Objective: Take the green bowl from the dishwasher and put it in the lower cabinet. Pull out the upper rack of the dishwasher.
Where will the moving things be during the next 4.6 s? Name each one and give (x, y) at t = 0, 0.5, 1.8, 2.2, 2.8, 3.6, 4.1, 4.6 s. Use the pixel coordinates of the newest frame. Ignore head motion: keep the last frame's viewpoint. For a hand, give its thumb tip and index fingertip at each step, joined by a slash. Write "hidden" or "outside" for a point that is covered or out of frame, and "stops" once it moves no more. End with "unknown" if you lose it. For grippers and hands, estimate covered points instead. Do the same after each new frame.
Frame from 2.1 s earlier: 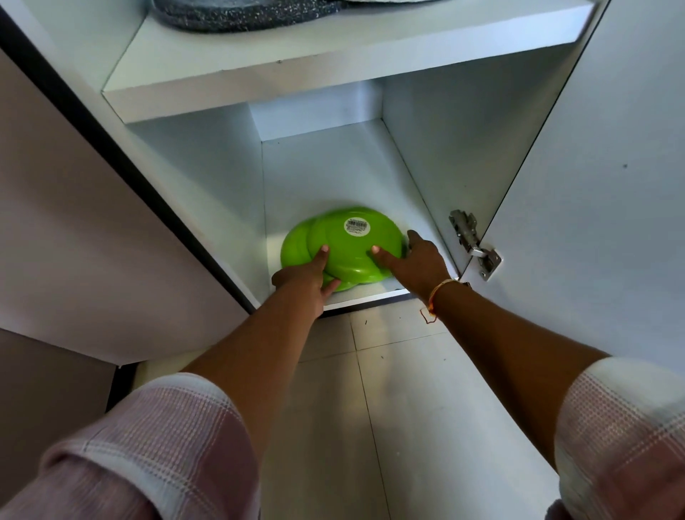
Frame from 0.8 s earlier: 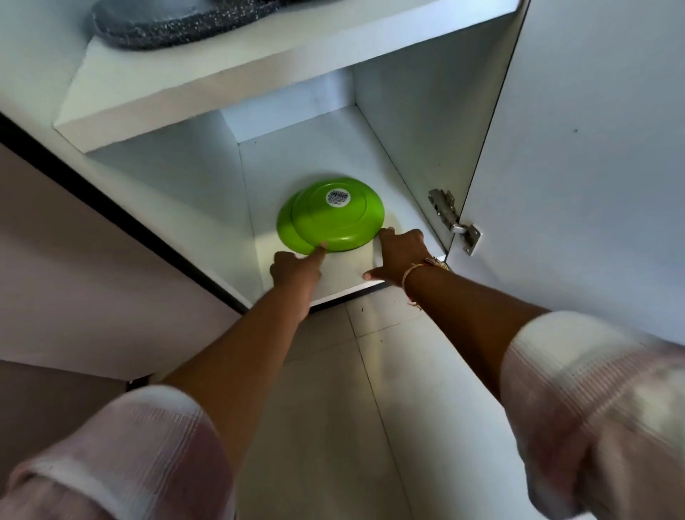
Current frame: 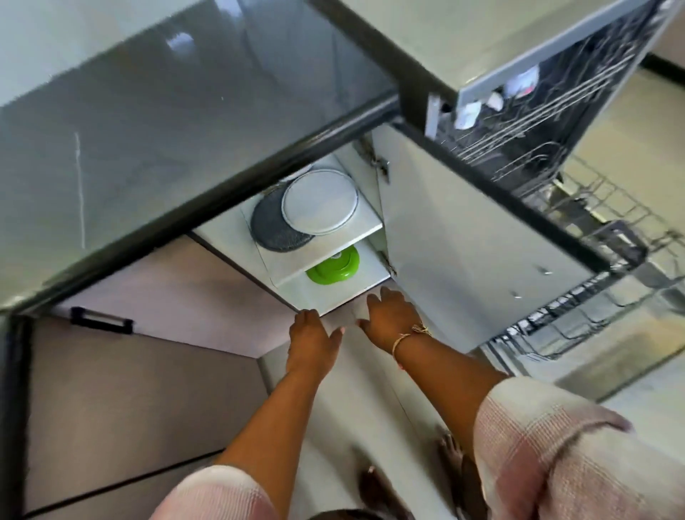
mauve cabinet door with black handle: (471, 241) (429, 258) (357, 237) (346, 241) (333, 234) stops
wire dishwasher rack with cutlery basket: (605, 263) (605, 263) (605, 263) (605, 263) (605, 263) (605, 263) (605, 263) (595, 230)
left hand: (341, 327)/(316, 316) (474, 359)/(419, 323) (227, 307)/(208, 297) (218, 274)/(217, 261) (248, 274)/(246, 271) (614, 348)/(615, 355) (636, 373)/(640, 357) (570, 345)/(582, 348)
right hand: (357, 319)/(373, 298) (532, 238)/(559, 215) (241, 252)/(255, 256) (232, 252)/(246, 211) (235, 244)/(265, 217) outside outside/(672, 356) (620, 341)/(611, 347)

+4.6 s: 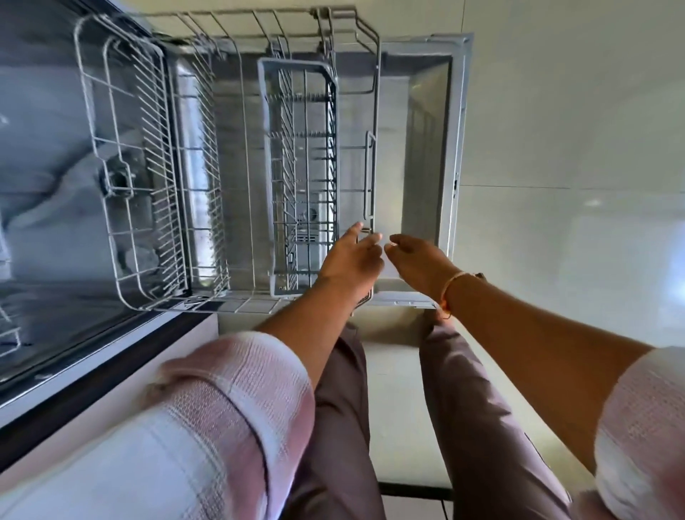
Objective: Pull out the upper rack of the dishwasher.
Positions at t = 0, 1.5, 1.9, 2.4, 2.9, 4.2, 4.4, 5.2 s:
wire dishwasher rack with cutlery basket: (236, 166) (24, 175) outside outside hidden hidden hidden hidden
left hand: (363, 277)/(375, 256) (171, 261)/(168, 238) (175, 235)/(166, 238) outside outside/(14, 273) (320, 318)/(358, 293) (324, 323)/(364, 311) outside
right hand: (386, 244)/(389, 238) (264, 273)/(273, 247) (208, 261)/(226, 237) outside outside (309, 224)/(307, 216) (319, 228)/(317, 220) outside

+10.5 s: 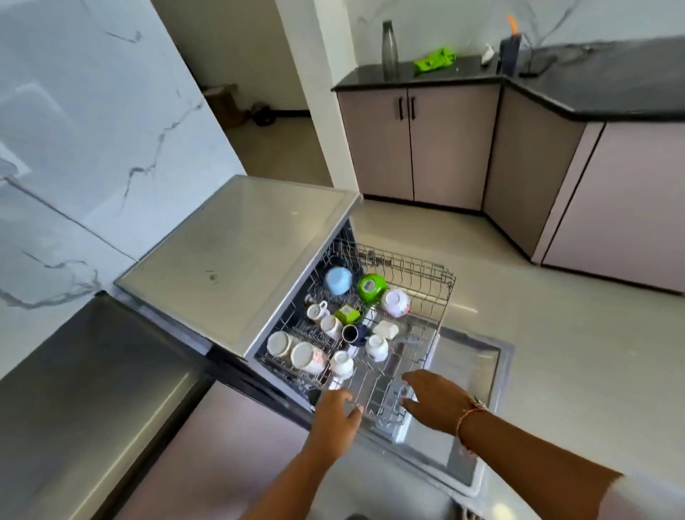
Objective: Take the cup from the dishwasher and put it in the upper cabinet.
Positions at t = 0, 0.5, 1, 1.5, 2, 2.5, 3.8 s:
small white cup with pink flower: (377, 347) (377, 347) (377, 347) (376, 346) (373, 342) (388, 352) outside
left hand: (361, 407)/(354, 400) (358, 383)/(345, 368) (355, 372)/(336, 353) (351, 367)/(337, 359) (349, 365)/(336, 357) (349, 375)/(331, 367) unknown
right hand: (399, 398)/(403, 376) (397, 368)/(400, 358) (370, 348)/(386, 343) (366, 347)/(386, 345) (363, 349)/(381, 338) (381, 373)/(391, 335) outside

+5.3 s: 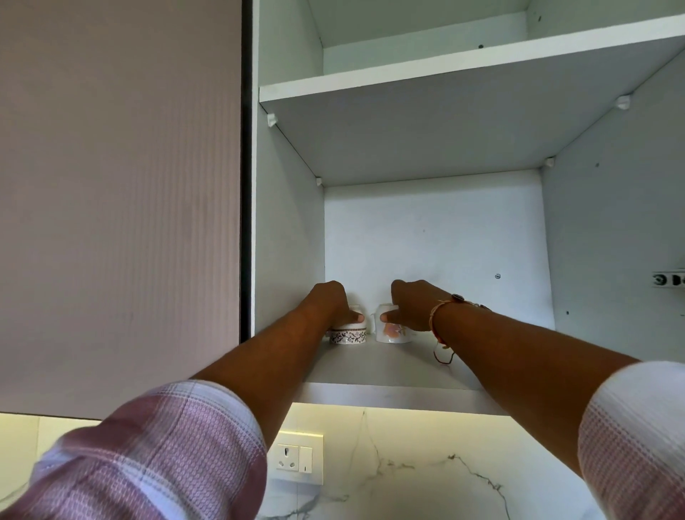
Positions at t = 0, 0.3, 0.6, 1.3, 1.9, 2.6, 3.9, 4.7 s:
left hand: (365, 313)/(335, 308) (357, 312)/(347, 295) (340, 309)/(346, 308) (364, 291)/(355, 278) (421, 410)/(417, 397) unknown
right hand: (382, 315)/(398, 299) (388, 319)/(395, 299) (389, 327)/(394, 310) (392, 297)/(407, 288) (444, 390)/(471, 380) unknown

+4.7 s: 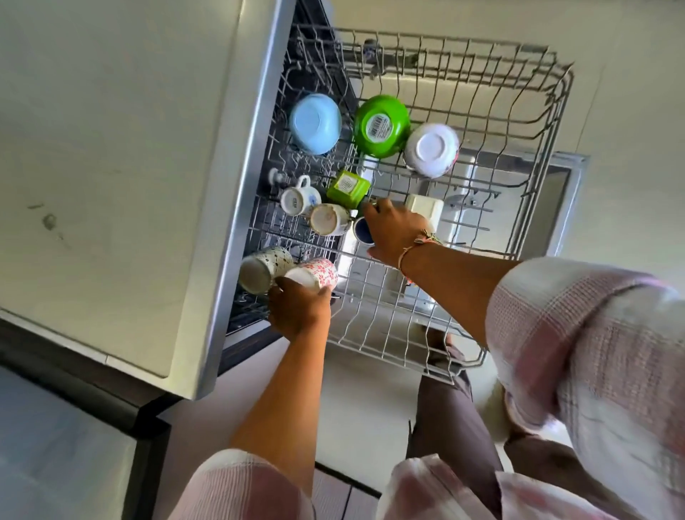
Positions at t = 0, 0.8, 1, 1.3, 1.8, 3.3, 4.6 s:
white mug with red flowers: (311, 278) (359, 361) (408, 477) outside hidden hidden hidden
dark navy cup: (366, 228) (467, 319) (560, 426) outside hidden hidden hidden
left hand: (326, 283)/(281, 283) (405, 390)/(323, 371) outside/(368, 500) outside unknown
right hand: (372, 251)/(370, 206) (467, 371)/(469, 294) (567, 505)/(576, 412) outside unknown

